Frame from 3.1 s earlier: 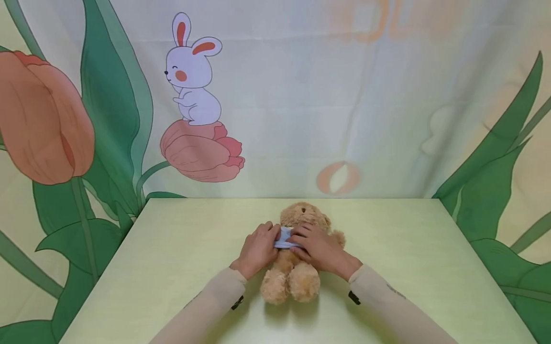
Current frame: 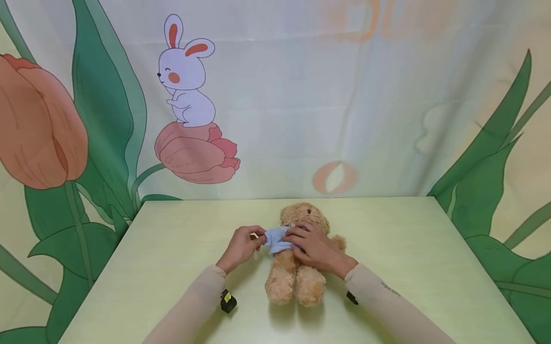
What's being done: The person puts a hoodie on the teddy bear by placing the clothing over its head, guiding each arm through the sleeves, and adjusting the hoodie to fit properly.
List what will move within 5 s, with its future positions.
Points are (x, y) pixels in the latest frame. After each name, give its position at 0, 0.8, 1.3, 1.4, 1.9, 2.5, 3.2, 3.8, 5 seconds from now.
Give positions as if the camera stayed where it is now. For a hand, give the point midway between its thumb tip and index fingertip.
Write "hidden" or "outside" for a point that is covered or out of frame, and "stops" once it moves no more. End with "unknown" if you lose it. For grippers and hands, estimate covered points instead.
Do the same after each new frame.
light blue toy hoodie: (282, 240) (281, 241) (283, 242) (283, 243) (285, 242) (298, 240) (295, 237) (295, 237) hidden
left hand: (263, 230) (265, 230) (262, 224) (265, 224) (263, 227) (263, 232) (257, 228) (271, 243) unknown
right hand: (279, 234) (278, 235) (278, 235) (277, 234) (281, 234) (320, 233) (319, 227) (308, 242) unknown

